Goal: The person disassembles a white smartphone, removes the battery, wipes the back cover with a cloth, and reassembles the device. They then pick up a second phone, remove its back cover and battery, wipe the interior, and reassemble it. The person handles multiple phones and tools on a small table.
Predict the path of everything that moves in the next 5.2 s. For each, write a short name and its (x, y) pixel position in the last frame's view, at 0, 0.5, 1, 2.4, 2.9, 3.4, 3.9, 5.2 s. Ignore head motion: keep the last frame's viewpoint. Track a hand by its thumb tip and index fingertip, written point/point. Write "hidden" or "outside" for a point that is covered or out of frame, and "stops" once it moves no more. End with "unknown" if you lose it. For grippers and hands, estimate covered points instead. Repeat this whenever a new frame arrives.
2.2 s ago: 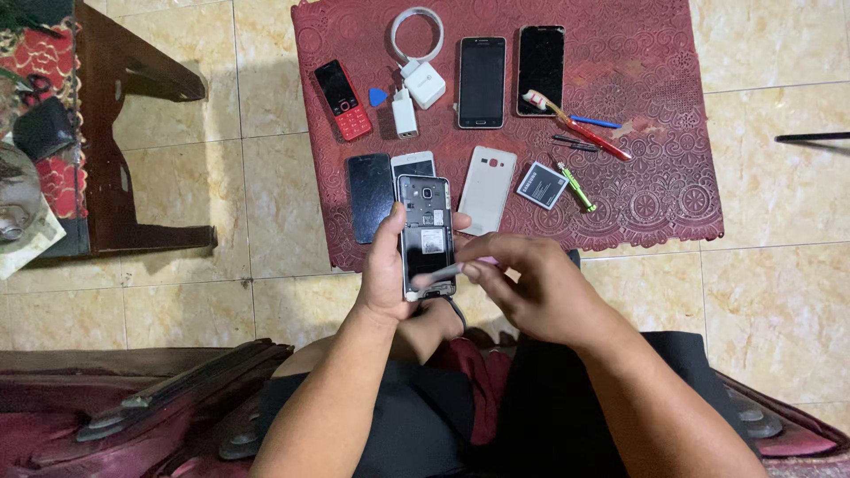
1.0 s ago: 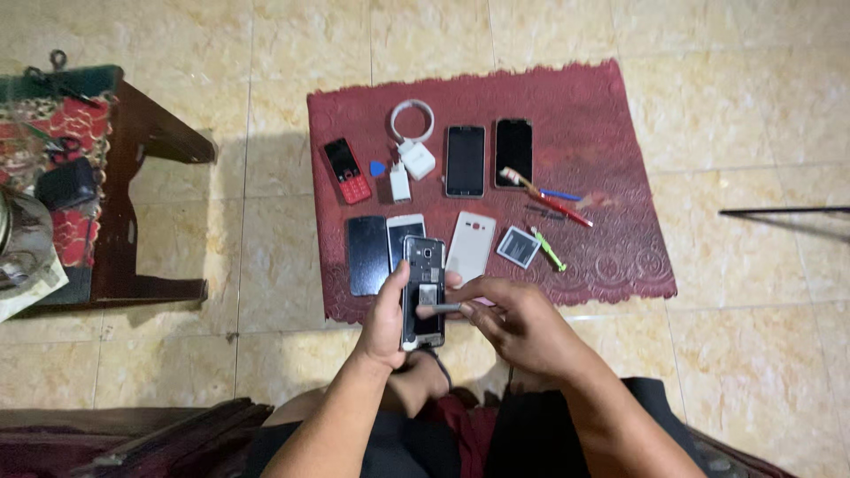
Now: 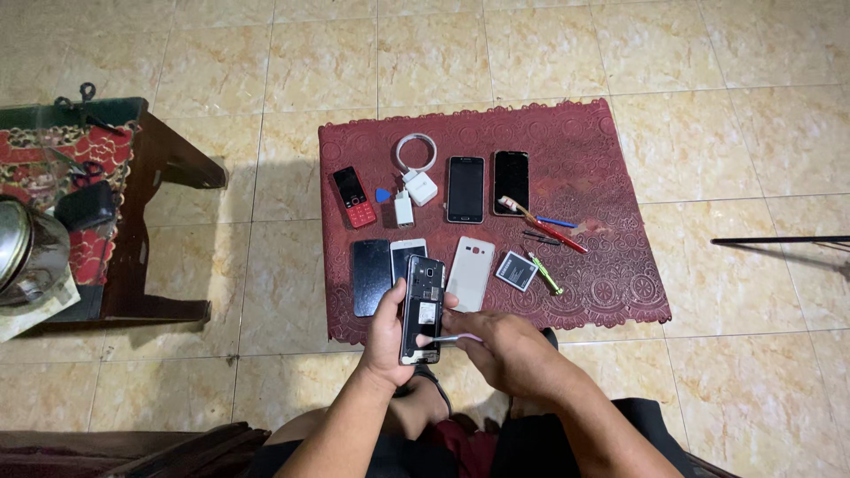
black smartphone with open back: (422, 309) (427, 308) (429, 307) (438, 314) (437, 311) (410, 296) (399, 296) (476, 382)
small pink brush: (449, 339) (450, 333) (449, 345) (484, 284) (492, 275) (510, 252) (513, 314) (513, 314)
white cloth: hidden hidden hidden hidden hidden hidden outside (448, 464)
left hand: (399, 280)/(436, 283) (413, 282)/(440, 287) (413, 278)/(444, 286) (398, 277)/(453, 287) (405, 277)/(456, 284) (370, 267)/(424, 273) (355, 266)/(410, 270) (451, 368)/(498, 363)
right hand: (464, 345)/(447, 321) (462, 338)/(447, 321) (467, 340)/(445, 323) (495, 299)/(488, 287) (510, 284)/(504, 269) (522, 260)/(530, 232) (653, 459)/(663, 413) (482, 471)/(477, 438)

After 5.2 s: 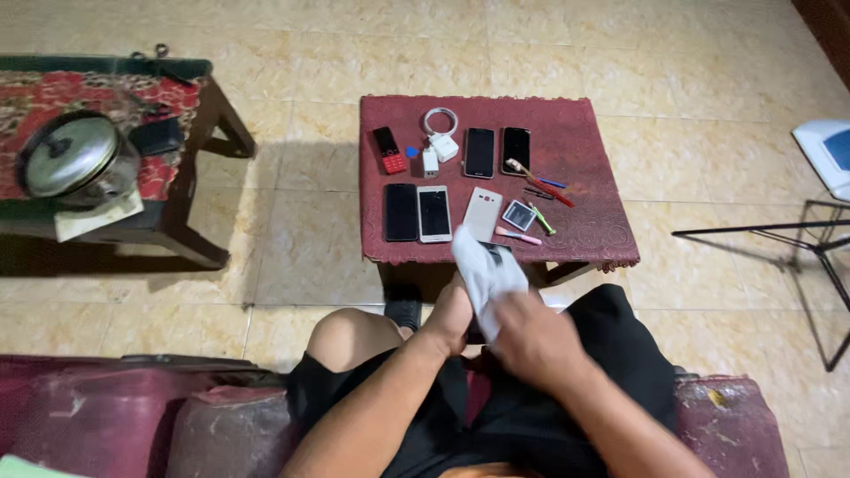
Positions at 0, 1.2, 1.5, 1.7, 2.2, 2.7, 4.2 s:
black smartphone with open back: (489, 272) (449, 256) (464, 269) (468, 273) (477, 282) hidden (376, 228)
white cloth: (486, 276) (502, 307) (488, 292) (482, 282) (500, 274) (494, 267) (469, 256)
left hand: (472, 255)/(504, 262) (417, 231)/(463, 248) (460, 245)/(468, 246) (468, 253)/(496, 257) (480, 261)/(502, 267) (482, 262)/(511, 270) (363, 203)/(385, 203)
right hand: (498, 318)/(496, 290) (514, 290)/(510, 273) (492, 295)/(495, 275) (492, 305)/(479, 275) (501, 290)/(502, 268) (514, 286)/(504, 257) (474, 235)/(493, 232)

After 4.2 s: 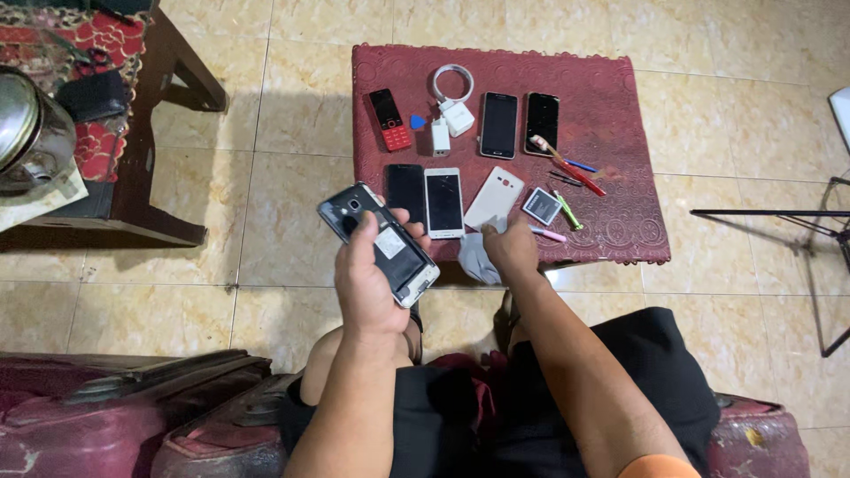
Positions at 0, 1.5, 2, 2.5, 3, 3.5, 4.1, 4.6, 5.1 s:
black smartphone with open back: (380, 244) (443, 243) (485, 190) (484, 192) (475, 210) stops
white cloth: (481, 255) (576, 294) (602, 284) (582, 285) (521, 351) (560, 245) (502, 230) (502, 249) (501, 299)
white phone back cover: (494, 200) (588, 210) (606, 209) (576, 212) (496, 246) (478, 237) (489, 231) (476, 248) (482, 248)
left hand: (364, 216)/(391, 213) (461, 225)/(455, 228) (515, 200)/(484, 178) (507, 185)/(486, 164) (491, 232)/(507, 238) (476, 236)/(508, 258) (482, 252)/(501, 238) (481, 241)/(487, 211) (498, 240)/(494, 217)
right hand: (485, 227)/(506, 222) (592, 261)/(600, 247) (615, 258)/(626, 254) (589, 267)/(596, 257) (515, 329)/(513, 307) (597, 215)/(594, 210) (492, 253)/(497, 232) (479, 301)/(481, 280) (502, 289)/(499, 265)

